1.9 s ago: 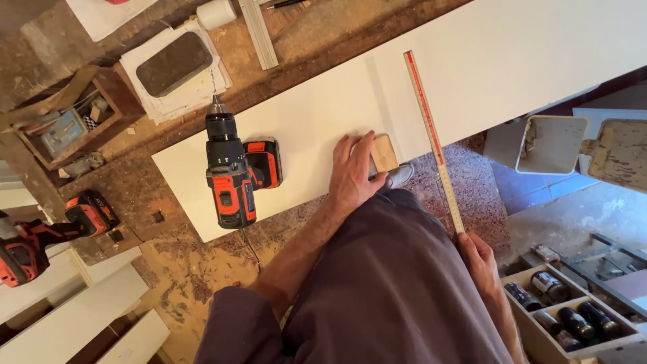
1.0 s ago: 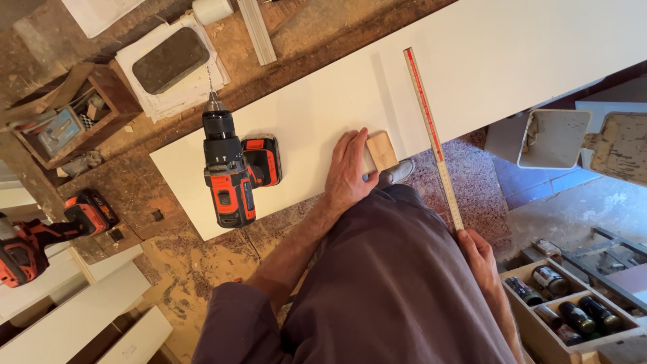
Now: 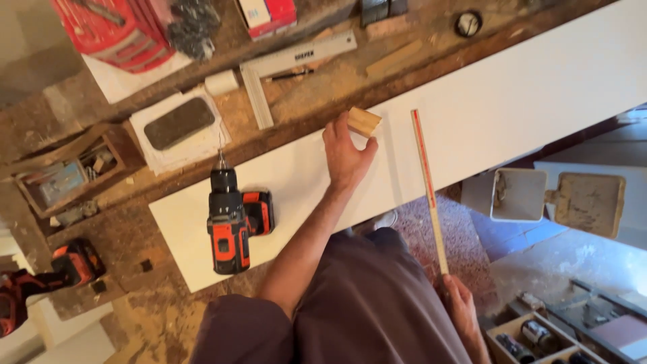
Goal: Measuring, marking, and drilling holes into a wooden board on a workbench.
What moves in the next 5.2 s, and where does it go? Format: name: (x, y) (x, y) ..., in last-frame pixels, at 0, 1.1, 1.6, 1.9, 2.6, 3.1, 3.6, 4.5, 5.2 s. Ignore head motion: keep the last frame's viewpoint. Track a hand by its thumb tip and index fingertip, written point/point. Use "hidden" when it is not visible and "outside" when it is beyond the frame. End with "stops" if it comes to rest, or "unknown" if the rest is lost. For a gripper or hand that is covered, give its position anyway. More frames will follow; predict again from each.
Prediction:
folding ruler with red markings: (431, 197) (494, 103) (490, 119) (494, 125) (495, 127) (489, 128) (495, 128) (486, 122) (494, 120)
small square wooden block: (363, 122) (446, 39) stops
flat rectangular wood piece: (321, 49) (321, 49) (321, 49) (321, 49) (318, 53) (316, 57) (321, 50) (324, 43) (421, 19)
black mechanical pencil: (291, 74) (291, 74) (291, 74) (315, 73) (330, 91) stops
metal try square: (283, 61) (283, 61) (283, 61) (283, 61) (289, 60) (286, 59) (295, 53) (284, 72) (292, 69)
left hand: (370, 140)/(346, 113) (371, 84)/(367, 69) (297, 63)/(295, 55) (307, 84)/(306, 64) (302, 86)/(284, 61) (286, 87)/(281, 64) (295, 53)/(299, 36) (340, 68)/(323, 30) (422, 46)/outside
right hand: (447, 277)/(439, 294) (534, 160)/(528, 180) (526, 175)/(523, 194) (524, 181)/(521, 202) (522, 190)/(518, 209) (519, 189)/(516, 207) (524, 189)/(522, 207) (517, 182)/(518, 201) (521, 182)/(517, 204)

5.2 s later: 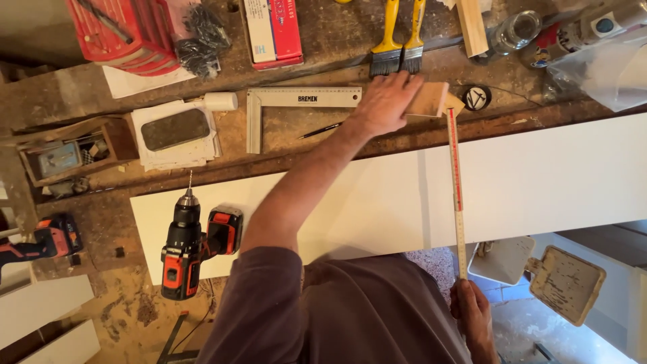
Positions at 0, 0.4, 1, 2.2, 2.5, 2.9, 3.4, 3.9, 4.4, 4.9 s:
folding ruler with red markings: (458, 210) (469, 216) (438, 212) (430, 215) (424, 218) (396, 235) (385, 248) (393, 266) (391, 267) (442, 271)
flat rectangular wood piece: (409, 99) (435, 94) (296, 186) (291, 188) (290, 186) (291, 188) (316, 222) (317, 256) (314, 258) (281, 200)
left hand: (407, 122)/(422, 78) (434, 124)/(442, 68) (313, 197)/(320, 165) (294, 200)/(296, 160) (292, 198)/(295, 160) (296, 200)/(295, 163) (321, 241)/(333, 197) (316, 274)/(338, 231) (314, 277)/(335, 232) (286, 216)/(300, 179)
right hand: (464, 280)/(455, 299) (470, 289)/(457, 303) (450, 281)/(444, 298) (439, 284)/(432, 297) (432, 286)/(425, 301) (412, 303)/(411, 320) (412, 327)/(409, 336) (426, 346)/(425, 358) (426, 347)/(424, 360) (446, 342)/(438, 350)

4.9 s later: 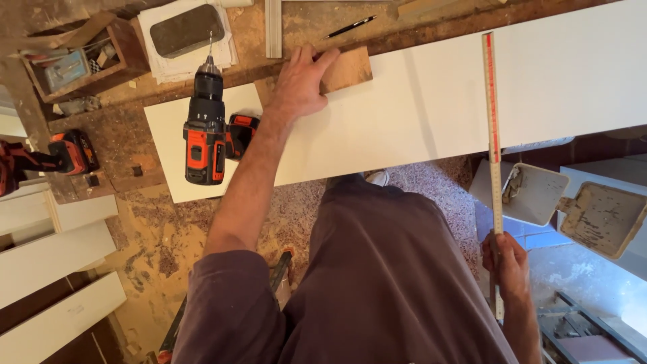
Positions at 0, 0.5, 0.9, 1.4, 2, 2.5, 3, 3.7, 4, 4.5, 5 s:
folding ruler with red markings: (494, 162) (488, 153) (485, 151) stops
right hand: (499, 235)/(487, 247) (496, 226)/(488, 242) (496, 222)/(484, 236) (493, 223)/(484, 239) stops

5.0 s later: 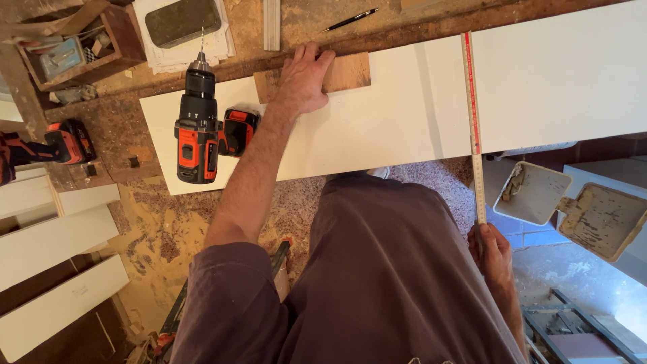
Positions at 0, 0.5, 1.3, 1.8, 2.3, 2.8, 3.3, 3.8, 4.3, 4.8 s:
folding ruler with red markings: (475, 155) (469, 155) (464, 155) (503, 129) (428, 170) (504, 235) (407, 176) outside (85, 37) (76, 36)
flat rectangular wood piece: (312, 78) (329, 156) (331, 159) (326, 157) (326, 157) (326, 157) (326, 157) (326, 157) (325, 163) (366, 113)
left hand: (315, 96)/(331, 56) (333, 172)/(343, 137) (342, 177)/(346, 139) (505, 169)/(515, 129) (420, 141)/(427, 139) (445, 260)/(475, 244) (374, 238)/(360, 200) outside (68, 61)/(36, 27) (129, 165)/(130, 165)
right hand: (483, 224)/(472, 242) (477, 225)/(466, 238) (476, 226)/(465, 238) (441, 238)/(459, 229) (493, 257)/(493, 251) (629, 221)/(589, 197) (393, 176)/(383, 157) (292, 200)/(292, 169) (303, 172)/(286, 140) (342, 122)/(331, 85)

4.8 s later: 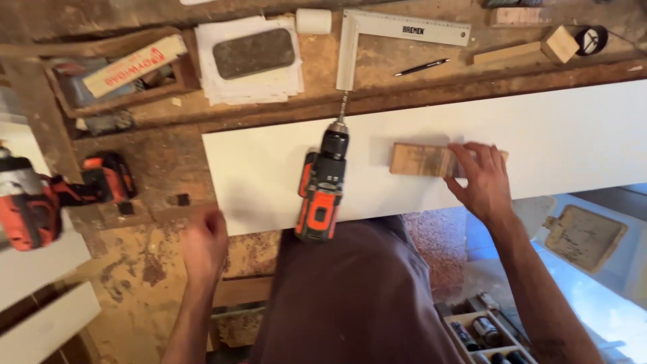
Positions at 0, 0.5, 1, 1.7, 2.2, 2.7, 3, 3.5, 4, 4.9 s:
flat rectangular wood piece: (448, 161) (447, 122) (435, 121) (440, 122) (444, 123) (451, 122) (446, 114) (442, 113) (443, 112) (441, 192)
black mechanical pencil: (422, 67) (422, 67) (422, 67) (422, 67) (422, 67) (448, 45) (408, 138) (406, 159) (396, 159) (401, 199)
left hand: (221, 217)/(220, 215) (421, 165)/(418, 124) (411, 137)/(413, 101) (412, 131)/(414, 93) (438, 107)/(418, 67) (439, 46)/(438, 54) (427, 123)/(430, 124) (416, 153)/(422, 154) (406, 156)/(412, 153) (420, 224)/(411, 204)
right hand: (449, 178)/(450, 146) (465, 137)/(460, 104) (464, 129)/(461, 94) (465, 115)/(458, 83) (464, 112)/(460, 79) (461, 128)/(454, 91) (458, 131)/(452, 94) (458, 140)/(451, 106) (458, 140)/(449, 109) (452, 228)/(450, 193)

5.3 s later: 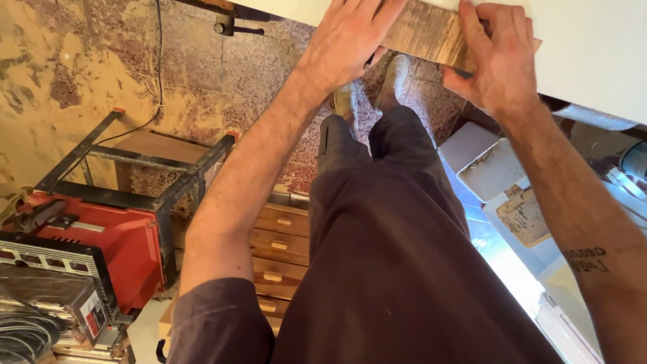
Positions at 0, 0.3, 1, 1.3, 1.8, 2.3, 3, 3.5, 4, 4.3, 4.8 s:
flat rectangular wood piece: (453, 38) (454, 34) outside outside outside (496, 8) outside outside outside outside outside
black mechanical pencil: (371, 56) (380, 18) outside outside outside outside outside outside outside outside outside
right hand: (445, 69)/(467, 1) (444, 66)/outside (467, 16)/outside (467, 0)/outside (457, 7)/outside (483, 24)/outside outside unknown

